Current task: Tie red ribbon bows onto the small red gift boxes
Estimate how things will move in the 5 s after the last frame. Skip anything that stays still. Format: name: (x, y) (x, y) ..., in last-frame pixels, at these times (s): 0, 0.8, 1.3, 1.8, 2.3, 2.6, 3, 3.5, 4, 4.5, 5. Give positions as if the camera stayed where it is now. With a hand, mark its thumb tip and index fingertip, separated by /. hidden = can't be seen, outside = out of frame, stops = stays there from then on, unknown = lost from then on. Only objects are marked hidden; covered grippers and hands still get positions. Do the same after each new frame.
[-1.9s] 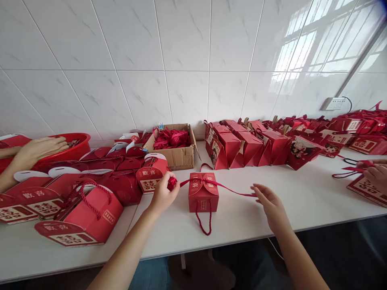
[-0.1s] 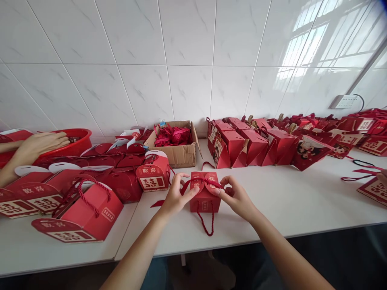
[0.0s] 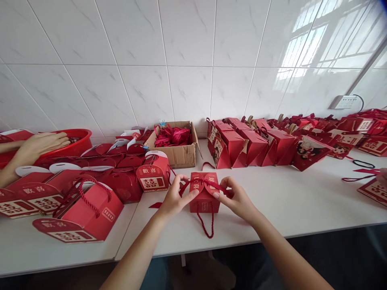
small red gift box: (204, 193) (204, 193) (205, 194) (205, 195) (205, 196) (205, 194) (206, 184) (204, 184) (205, 185) (210, 186) (210, 183)
red satin ribbon: (204, 181) (204, 184) (205, 186) (204, 186) (207, 177) (206, 165) (206, 165) (204, 168) (207, 172) (205, 177) (214, 164)
left hand: (197, 190)/(190, 181) (197, 193)/(185, 197) (190, 181)/(184, 191) (192, 184)/(184, 191) (190, 181)/(186, 175) (206, 166)/(207, 164) (203, 161)/(203, 163) (191, 166)/(193, 166) (196, 175)/(186, 190) (216, 163)/(213, 174) (209, 155)/(206, 161)
right hand: (214, 194)/(222, 191) (214, 198)/(214, 191) (222, 186)/(223, 184) (221, 181)/(230, 196) (218, 172)/(213, 178) (210, 165)/(205, 165) (213, 164)/(210, 165) (207, 168)/(206, 173) (209, 169)/(206, 176) (207, 175)/(205, 181) (207, 171)/(207, 181)

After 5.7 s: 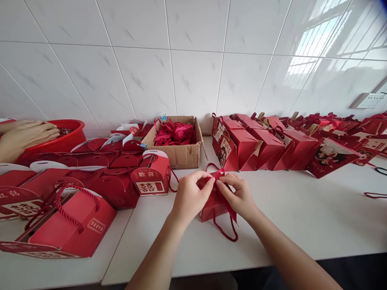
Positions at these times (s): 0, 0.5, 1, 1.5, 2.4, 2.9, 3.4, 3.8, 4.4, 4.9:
left hand: (214, 179)/(214, 180) (214, 181)/(221, 181) (212, 183)/(217, 182) (214, 185)/(219, 180) (211, 181)/(213, 185) (212, 183)/(211, 181) (212, 184)/(214, 186) (214, 186)/(211, 189) stops
right hand: (218, 182)/(216, 191) (219, 184)/(214, 190) (219, 183)/(219, 195) (219, 182)/(216, 190) (218, 186)/(213, 180) (220, 182)/(217, 184) (218, 181)/(216, 187) (219, 180)/(216, 188) (217, 180)/(215, 189) (216, 179)/(212, 189)

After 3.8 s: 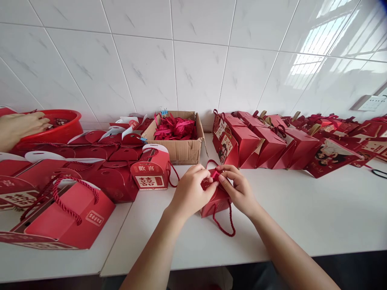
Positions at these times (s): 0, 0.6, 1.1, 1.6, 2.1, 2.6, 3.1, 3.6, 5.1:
right hand: (220, 175)/(217, 184) (218, 176)/(216, 184) (218, 175)/(213, 185) (217, 177)/(214, 188) (218, 180)/(216, 185) (217, 182)/(216, 187) (218, 182)/(215, 186) (218, 179)/(216, 185) (218, 177)/(215, 185)

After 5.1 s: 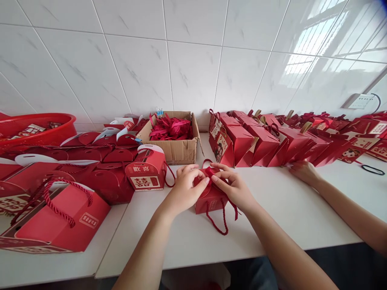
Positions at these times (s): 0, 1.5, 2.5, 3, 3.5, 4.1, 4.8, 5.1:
small red gift box: (210, 195) (210, 196) (199, 207) stops
red satin ribbon: (209, 174) (209, 175) (202, 189) stops
left hand: (208, 179)/(205, 184) (211, 176)/(205, 186) (205, 181)/(198, 194) (206, 182)/(198, 192) (205, 185)/(192, 189) (206, 186)/(191, 188) (206, 180)/(189, 191) (205, 181)/(189, 193)
right hand: (212, 176)/(210, 184) (211, 176)/(209, 185) (212, 187)/(199, 180) (212, 189)/(205, 180) (208, 184)/(205, 184) (209, 181)/(209, 185) (212, 179)/(211, 184) (213, 179)/(213, 185)

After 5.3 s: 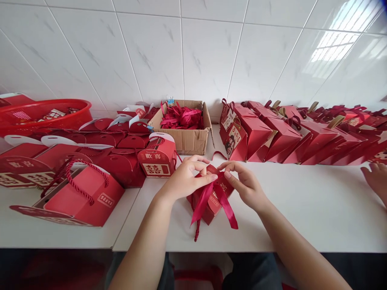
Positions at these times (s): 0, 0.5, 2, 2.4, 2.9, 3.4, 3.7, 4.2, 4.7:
left hand: (216, 176)/(199, 184) (217, 170)/(200, 180) (217, 169)/(208, 181) (217, 177)/(215, 173) (222, 183)/(215, 174) (220, 181)/(215, 173) (220, 181)/(216, 171) (221, 173)/(209, 178) (220, 180)/(196, 180)
right hand: (226, 172)/(225, 177) (227, 171)/(226, 177) (223, 193)/(216, 182) (215, 205)/(205, 192) (216, 200)/(209, 200) (217, 207)/(211, 212) (219, 211)/(213, 213) (221, 175)/(216, 174) (224, 172)/(224, 176)

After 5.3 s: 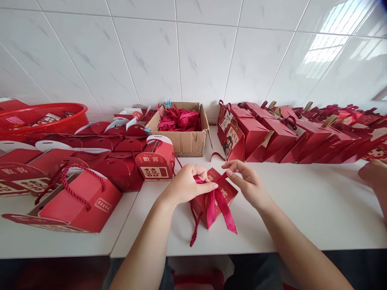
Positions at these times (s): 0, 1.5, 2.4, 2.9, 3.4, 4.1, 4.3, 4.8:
left hand: (218, 186)/(195, 182) (215, 171)/(204, 183) (220, 185)/(212, 187) (223, 188)/(202, 188) unknown
right hand: (227, 170)/(231, 177) (226, 167)/(227, 174) (223, 170)/(216, 174) (225, 169)/(226, 180) (225, 167)/(226, 176) (216, 187)/(214, 187) (216, 186)/(214, 185) (213, 190)/(213, 193)

